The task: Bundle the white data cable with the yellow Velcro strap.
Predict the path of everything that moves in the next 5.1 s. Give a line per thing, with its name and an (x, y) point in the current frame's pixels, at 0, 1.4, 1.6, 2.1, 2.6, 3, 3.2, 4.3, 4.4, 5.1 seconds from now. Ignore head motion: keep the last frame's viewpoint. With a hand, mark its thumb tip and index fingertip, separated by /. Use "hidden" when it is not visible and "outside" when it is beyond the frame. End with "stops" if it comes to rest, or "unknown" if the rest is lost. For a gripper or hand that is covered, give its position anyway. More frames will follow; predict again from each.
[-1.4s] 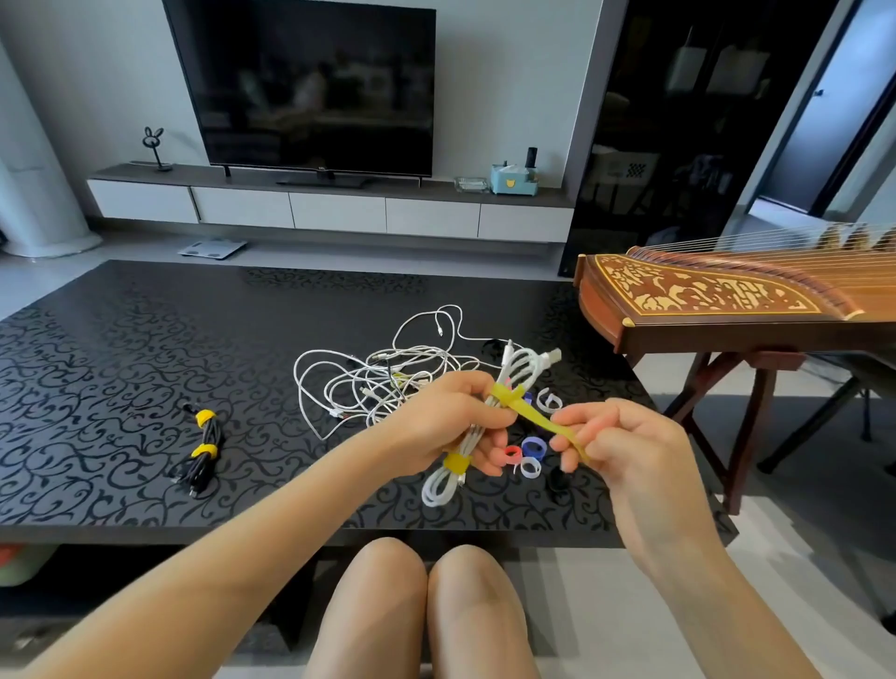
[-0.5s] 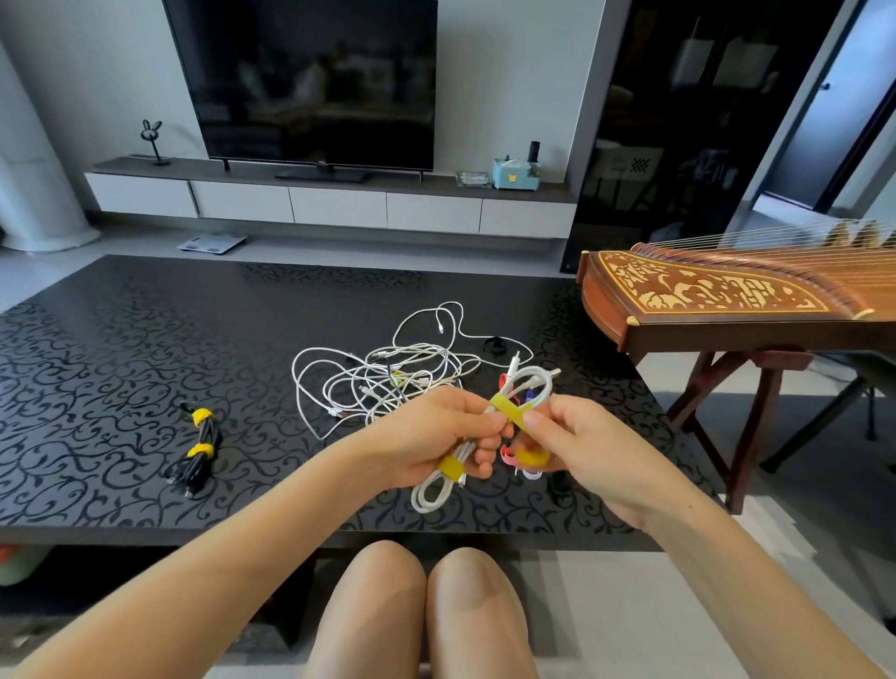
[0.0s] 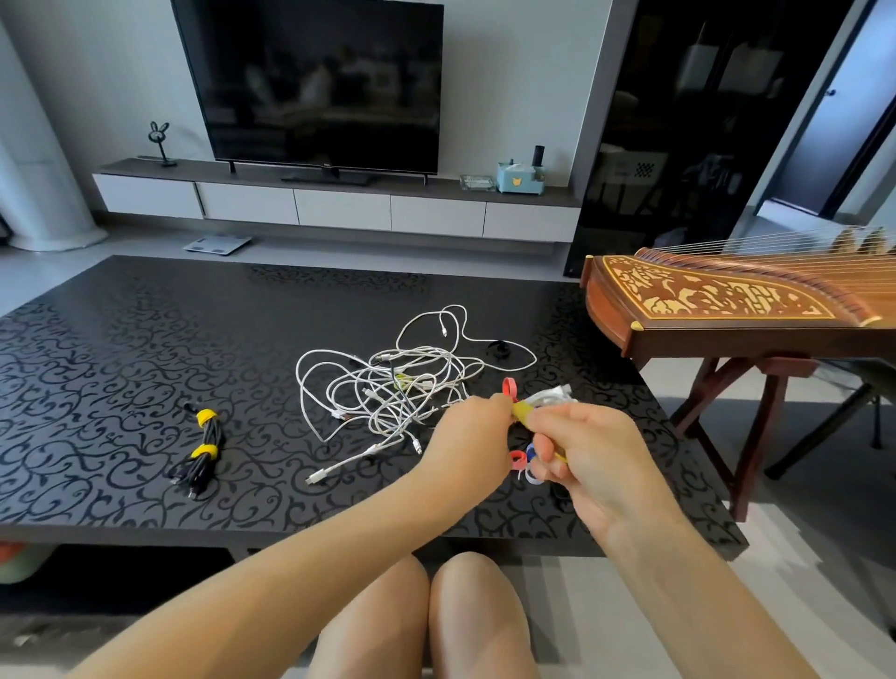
folded white data cable: (529, 406) (529, 433) (562, 436) (539, 423) (535, 392) (581, 431) (582, 522) (524, 434) (527, 442) (547, 520)
yellow Velcro strap: (524, 412) (557, 404) (561, 392) (563, 393) (555, 408) (559, 442) (557, 484) (506, 447) (512, 449) (528, 512)
left hand: (492, 426)/(494, 427) (545, 383)/(547, 429) (556, 395)/(577, 437) (552, 375)/(566, 424) (531, 378)/(536, 411) (543, 417)/(528, 454) (550, 492)/(537, 519) (503, 425)/(488, 460) (506, 432)/(491, 464) (532, 508)/(501, 506)
right hand: (525, 427)/(528, 440) (564, 411)/(548, 406) (576, 405)/(555, 395) (573, 405)/(554, 394) (577, 442)/(547, 458) (567, 454)/(553, 465) (537, 455)/(526, 429) (550, 495)/(519, 488) (543, 496)/(525, 494) (528, 491)/(509, 469)

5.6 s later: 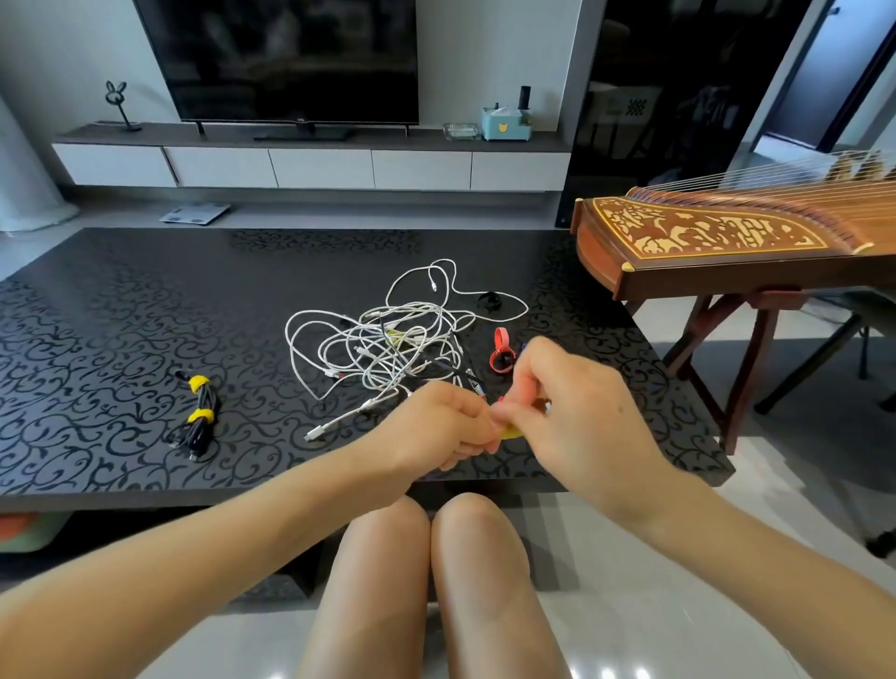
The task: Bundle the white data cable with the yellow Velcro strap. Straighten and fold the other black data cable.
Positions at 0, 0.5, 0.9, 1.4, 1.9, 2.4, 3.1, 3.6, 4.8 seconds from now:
folded white data cable: (501, 428) (452, 444) (471, 389) (388, 405) (337, 407) (235, 402) (220, 414) (224, 426) (224, 426)
yellow Velcro strap: (510, 433) (488, 418) (475, 410) (381, 417) (322, 412) (272, 411) (209, 410) stops
black data cable: hidden (469, 375) (469, 375) (469, 375) (469, 375) (469, 375) (469, 375) hidden outside
left hand: (504, 429)/(491, 450) (487, 431)/(466, 442) (408, 363)/(434, 394) (361, 354)/(370, 372) (303, 362)/(330, 379) (229, 380)/(238, 402) (277, 374)/(275, 377) (398, 402)/(365, 364) (395, 161)/(390, 129)
right hand: (492, 404)/(518, 401) (509, 429)/(494, 403) (469, 419)/(468, 405) (375, 428)/(378, 413) (313, 429)/(315, 421) (305, 409)/(297, 411) (445, 398)/(449, 405) (441, 377)/(452, 380) outside

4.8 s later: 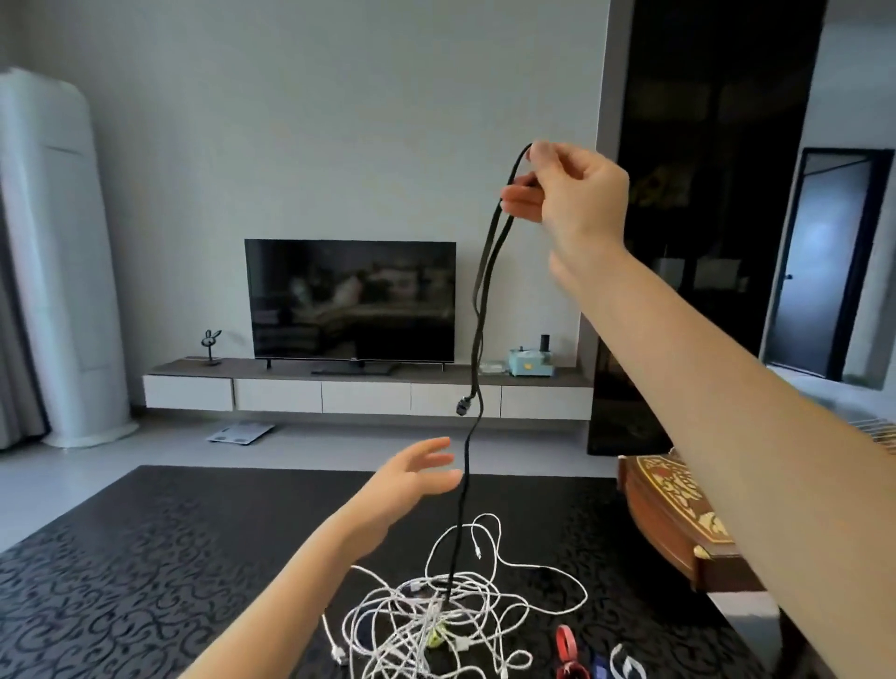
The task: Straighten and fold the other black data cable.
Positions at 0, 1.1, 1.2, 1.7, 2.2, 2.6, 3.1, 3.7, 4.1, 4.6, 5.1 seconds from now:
black data cable: (479, 336) (431, 477) (435, 490) (388, 463) (367, 419) (376, 476) (451, 601) (467, 520) (438, 579) (338, 644) (412, 675)
tangle of white cables: (434, 620) (398, 647) (397, 654) (413, 630) outside stops
left hand: (466, 476)/(458, 438) (426, 400)/(447, 397) (432, 403)/(446, 400) (351, 425)/(362, 422) (323, 502)/(358, 495) (346, 502)/(364, 492) (469, 550)/(453, 600) (459, 546)/(467, 553) (405, 486)/(429, 532) (440, 556)/(414, 563) outside
right hand: (540, 150)/(525, 161) (420, 556)/(430, 529) (404, 558)/(404, 561) (449, 487)/(442, 510) (435, 311)/(432, 321) (451, 557)/(471, 586) (410, 633)/outside (475, 553)/(451, 606) outside (465, 657)/(444, 678) (460, 636)/(441, 581)

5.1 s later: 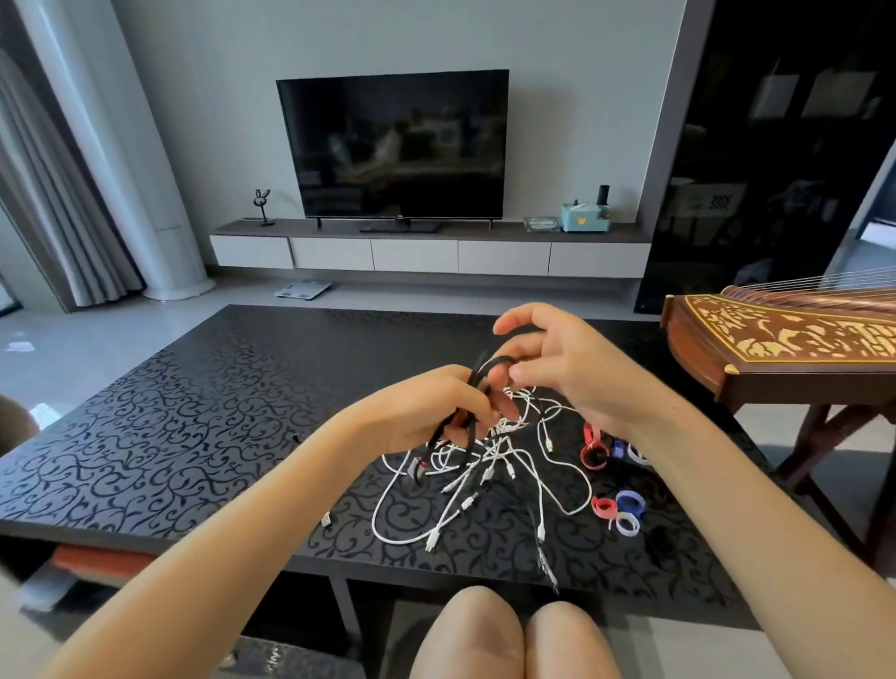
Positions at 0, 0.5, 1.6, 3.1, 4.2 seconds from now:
black data cable: (469, 396) (494, 390) (412, 330) (494, 397) (465, 397)
left hand: (489, 420)/(510, 422) (512, 354)/(540, 370) (424, 222)/(410, 265) (529, 400)/(531, 408) (460, 328)/(476, 354)
right hand: (506, 374)/(492, 336) (503, 325)/(511, 311) (507, 448)/(503, 474) (510, 323)/(547, 372) (492, 409)/(499, 438)

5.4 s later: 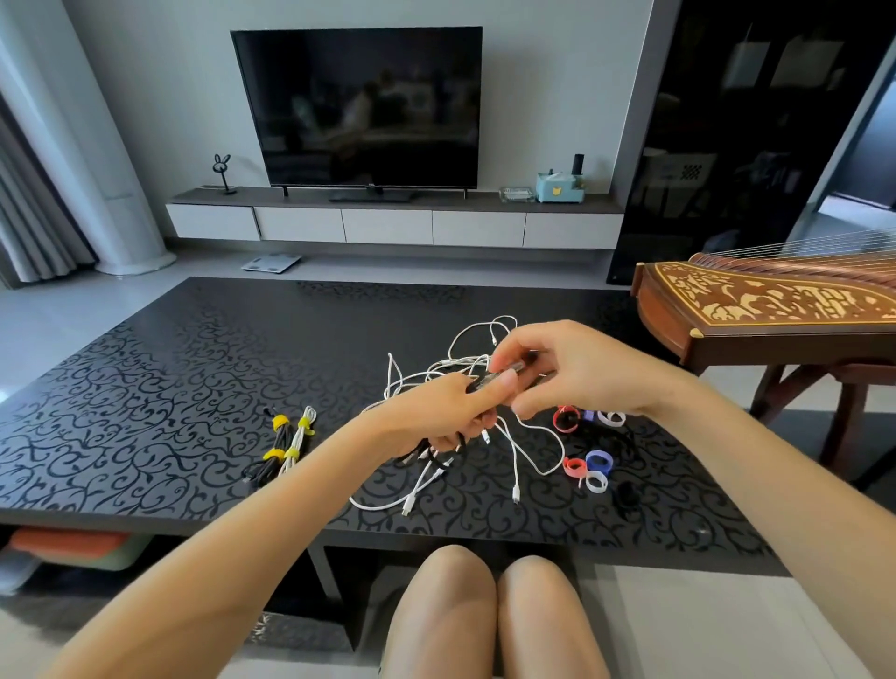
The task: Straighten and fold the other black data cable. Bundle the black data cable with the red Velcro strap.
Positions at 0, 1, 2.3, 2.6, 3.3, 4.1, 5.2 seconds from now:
black data cable: (469, 399) (532, 422) (552, 389) (557, 399) (517, 414) (526, 417) (576, 489)
red Velcro strap: (574, 468) (574, 468) (590, 406) (586, 417) (581, 426) (534, 384) (574, 461)
left hand: (523, 371)/(484, 420) (546, 379)/(548, 436) (584, 392)/(578, 399) (578, 411)/(567, 420) (545, 432)/(533, 432) (531, 372)/(553, 437) (578, 449)/(567, 492)
right hand: (510, 409)/(495, 379) (539, 398)/(531, 389) (595, 392)/(578, 409) (585, 412)/(592, 425) (595, 422)/(585, 447) (536, 403)/(529, 390) (586, 438)/(570, 441)

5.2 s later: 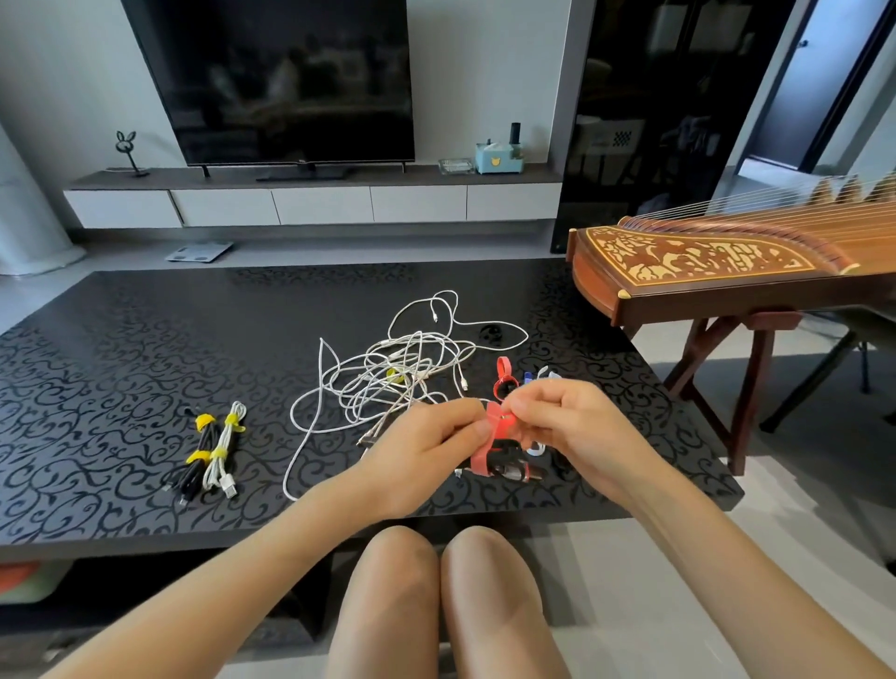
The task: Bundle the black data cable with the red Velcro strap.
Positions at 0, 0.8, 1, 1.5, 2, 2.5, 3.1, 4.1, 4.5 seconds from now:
black data cable: (493, 459) (489, 473) (491, 480) (523, 473) (484, 441) (515, 436) (481, 442) (426, 467) (471, 427)
red Velcro strap: (493, 431) (489, 441) (490, 445) (513, 430) (496, 407) (498, 420) (494, 417) (480, 452) (492, 435)
left hand: (494, 420)/(483, 464) (485, 437)/(470, 471) (492, 439)/(478, 480) (509, 457)/(487, 494) (517, 440)/(490, 444) (497, 420)/(495, 451) (473, 416)/(470, 441) (455, 418)/(458, 444) (455, 430)/(453, 439)
right hand: (508, 407)/(493, 411) (507, 410)/(499, 398) (507, 397)/(498, 397) (519, 382)/(524, 356) (483, 363)/(480, 328) (497, 392)/(486, 367) (503, 391)/(500, 368) (499, 485)/(486, 496) (477, 441)/(473, 442)

